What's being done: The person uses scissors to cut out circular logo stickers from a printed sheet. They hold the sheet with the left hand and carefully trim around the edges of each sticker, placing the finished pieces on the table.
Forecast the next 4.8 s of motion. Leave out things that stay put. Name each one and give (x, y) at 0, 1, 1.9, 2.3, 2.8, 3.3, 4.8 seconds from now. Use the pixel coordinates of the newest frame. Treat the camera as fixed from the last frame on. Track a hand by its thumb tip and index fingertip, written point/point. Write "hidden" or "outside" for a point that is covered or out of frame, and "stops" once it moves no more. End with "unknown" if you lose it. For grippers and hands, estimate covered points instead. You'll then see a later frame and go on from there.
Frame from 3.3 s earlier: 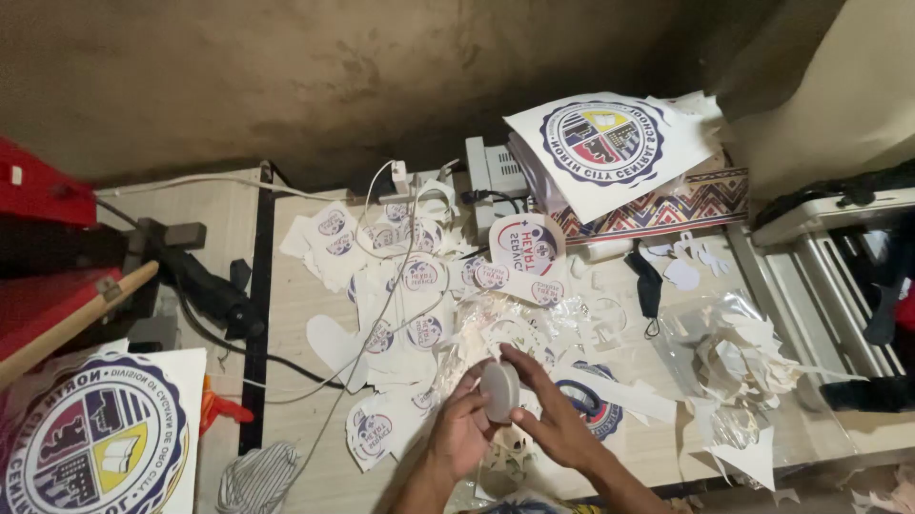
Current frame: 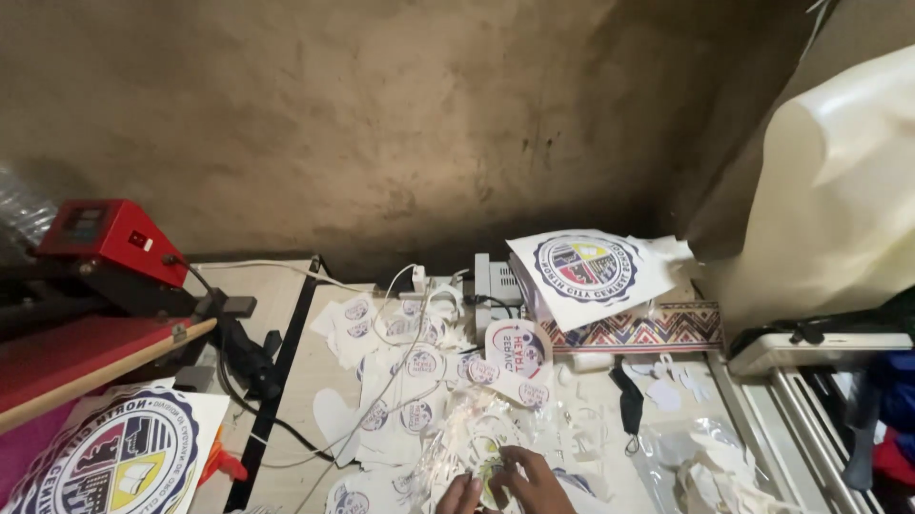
blue-handled scissors: hidden (536, 493) (538, 502) (539, 502) (549, 507) (546, 455) (543, 447)
round yellow logo sticker: (493, 478) (423, 414) stops
left hand: (475, 482)/(482, 472) (408, 416)/(410, 416) (502, 448)/(508, 426) (491, 442)/(493, 437) (445, 442)/(445, 436) outside/(498, 499) outside/(495, 509)
right hand: (506, 487)/(501, 468) (562, 513)/(566, 495) outside/(553, 500) outside/(553, 501) outside/(569, 506) (535, 469)/(551, 461) (548, 473)/(550, 462)

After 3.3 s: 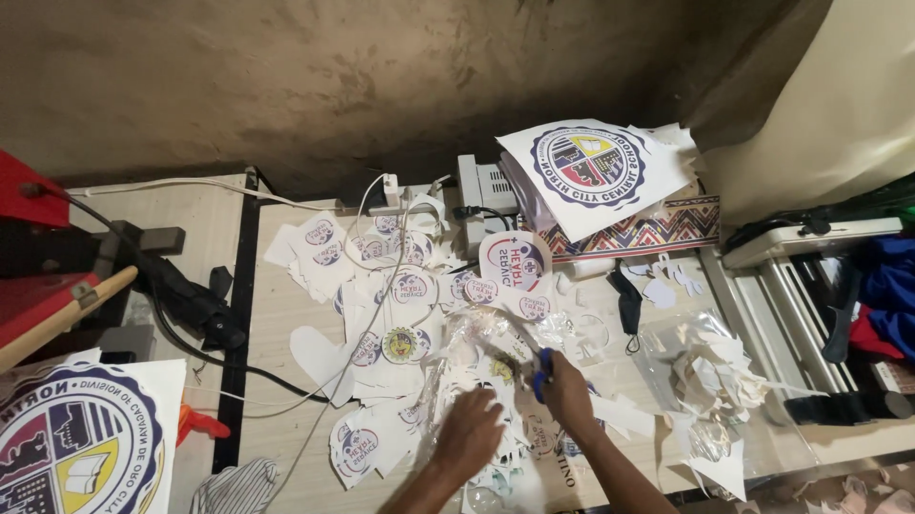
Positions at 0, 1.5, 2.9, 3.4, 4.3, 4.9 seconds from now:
blue-handled scissors: (539, 363) (533, 355) (532, 364) (490, 421) (496, 409) (502, 409)
yellow logo sticker on white paper: (502, 370) (502, 370) (465, 358) (446, 343) (453, 346) (444, 348)
left hand: (501, 428)/(496, 411) (497, 440)/(491, 418) (473, 364)/(475, 392) (449, 349)/(457, 343) (458, 348)/(465, 351) (447, 351)/(452, 339)
right hand: (530, 378)/(544, 368) (540, 379)/(542, 368) (506, 387)/(516, 382) (467, 460)/(478, 443) (480, 441)/(485, 444) (489, 443)/(499, 446)

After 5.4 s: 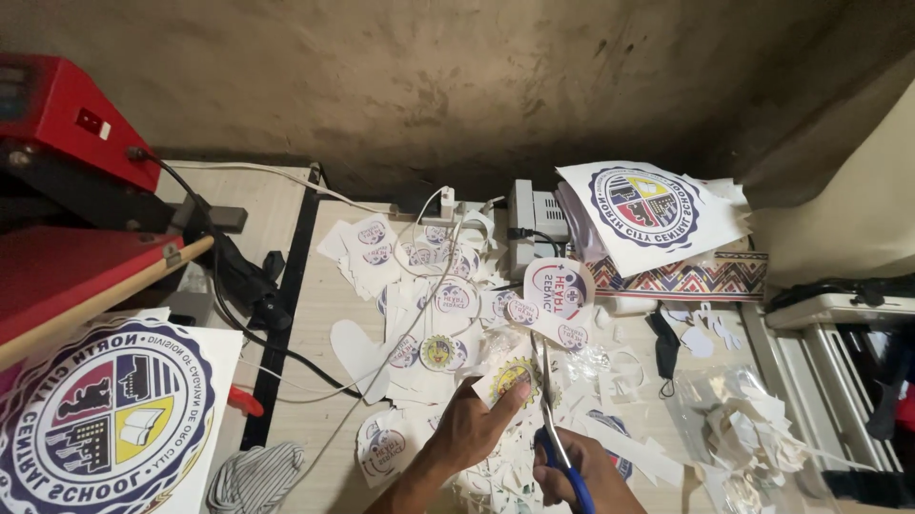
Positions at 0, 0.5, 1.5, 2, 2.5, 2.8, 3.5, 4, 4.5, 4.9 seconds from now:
blue-handled scissors: (549, 425) (555, 422) (571, 418) (534, 436) (537, 426) (539, 421) (552, 427) (561, 428) (568, 432) (533, 431)
yellow logo sticker on white paper: (512, 383) (507, 373) (534, 342) (501, 351) (510, 370) (508, 366) (507, 366) (504, 372) (499, 367) (495, 346)
left hand: (523, 388)/(525, 389) (519, 380)/(520, 368) (527, 381)/(536, 364) (509, 353)/(517, 358) (524, 375)/(527, 386) (519, 372)/(522, 381) (519, 369)/(518, 389) (512, 377)/(509, 382) (509, 373)/(515, 366) (509, 353)/(516, 366)
right hand: (535, 470)/(540, 464) (549, 467)/(560, 467) (551, 454)/(559, 458) (513, 466)/(523, 470) (517, 461)/(522, 462) (523, 460)/(528, 463) (542, 464)/(551, 467) (554, 469)/(566, 469) (562, 475)/(578, 479) (517, 467)/(526, 472)

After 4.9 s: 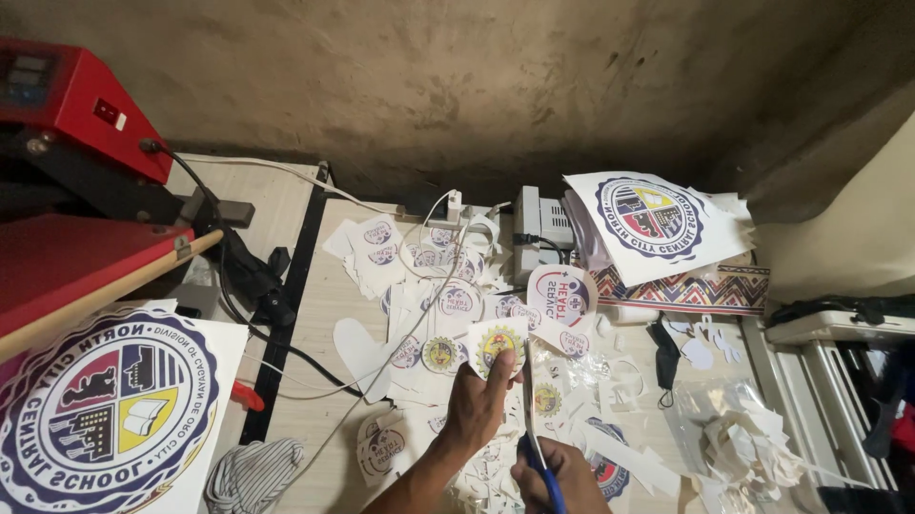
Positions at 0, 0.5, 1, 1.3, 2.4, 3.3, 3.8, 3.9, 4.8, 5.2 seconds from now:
blue-handled scissors: (532, 435) (540, 428) (547, 430) (556, 435) (533, 444) (544, 429) (555, 431) (561, 431) (544, 441) (537, 434)
yellow logo sticker on white paper: (497, 350) (512, 366) (508, 368) (507, 371) (503, 365) (509, 369) (506, 369) (506, 368) (505, 353) (511, 370)
left hand: (512, 357)/(518, 371) (519, 372)/(521, 393) (516, 371)/(513, 401) (515, 374)/(516, 396) (509, 364)/(520, 382) (518, 368)/(518, 397) (516, 368)/(520, 388) (516, 370)/(518, 392) (528, 369)/(529, 378) (519, 373)/(519, 405)
right hand: (515, 470)/(524, 476) (520, 464)/(525, 468) (532, 467)/(536, 467) (546, 471)/(561, 477) (515, 478)/(521, 483) (530, 468)/(538, 471) (546, 471)/(556, 473) (550, 469)/(564, 474) (532, 474)/(537, 479) (521, 477)/(530, 482)

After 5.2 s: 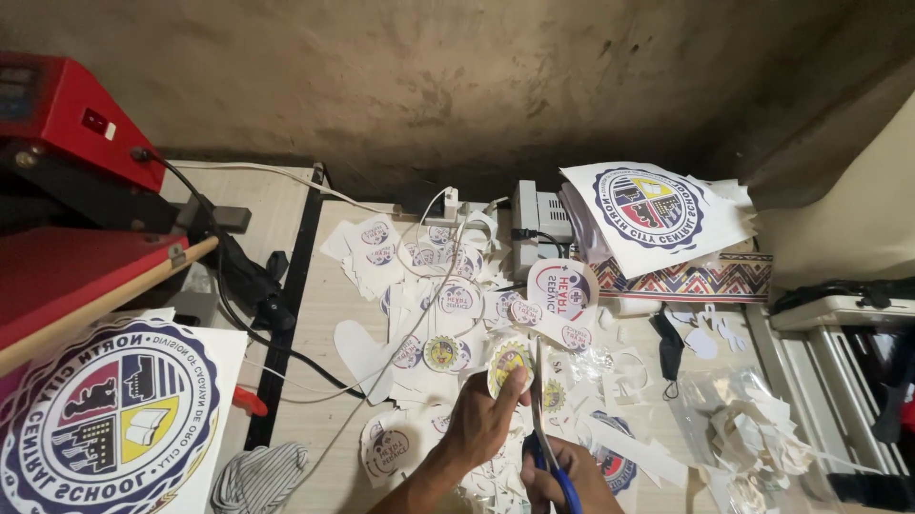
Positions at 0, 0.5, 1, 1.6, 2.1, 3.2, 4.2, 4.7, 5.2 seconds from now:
blue-handled scissors: (539, 431) (543, 434) (559, 436) (543, 442) (544, 434) (563, 437) (582, 452) (567, 435) (563, 430)
yellow logo sticker on white paper: (510, 368) (508, 373) (508, 375) (503, 366) (510, 374) (505, 376) (509, 384) (523, 470) (442, 365)
left hand: (518, 371)/(519, 403) (515, 374)/(516, 408) (519, 377)/(511, 412) (522, 372)/(525, 386) (520, 373)/(525, 394) (518, 378)/(521, 391) (521, 387)/(523, 397) (532, 480)/(528, 465) (427, 368)/(425, 365)
right hand: (524, 475)/(534, 480) (530, 472)/(537, 474) (553, 477)/(570, 483) (534, 483)/(545, 486) (525, 475)/(532, 475) (559, 479)/(576, 482) (572, 491)/(585, 497) (544, 467)/(547, 459) (543, 449)/(550, 447)

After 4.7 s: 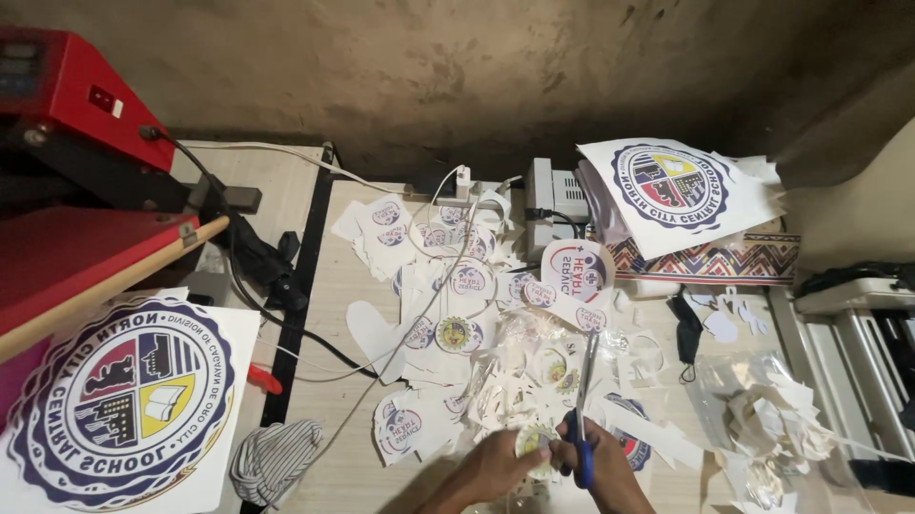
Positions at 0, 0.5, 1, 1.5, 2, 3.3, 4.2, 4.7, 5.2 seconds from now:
blue-handled scissors: (579, 414) (575, 408) (590, 413) (607, 420) (598, 420) (598, 419) (558, 419) (563, 420) (572, 421)
yellow logo sticker on white paper: (535, 447) (454, 343) (452, 349) (458, 340) stops
yellow logo sticker on white paper: (556, 370) (556, 370) (556, 370) (556, 370) (556, 370) (540, 344) (533, 358) stops
left hand: (544, 456)/(539, 442) (439, 346)/(437, 342) (460, 350)/(452, 335) (546, 399)/(551, 394) (554, 449)/(542, 433) (536, 363)/(523, 357) (538, 377)/(532, 347) stops
right hand: (556, 444)/(558, 437) (554, 426)/(561, 425) (583, 434)/(596, 437) (595, 436)/(597, 430) (588, 433)/(593, 429) (577, 428)/(587, 438) (537, 449)/(539, 445) (544, 445)/(550, 453) (559, 452)/(567, 459)

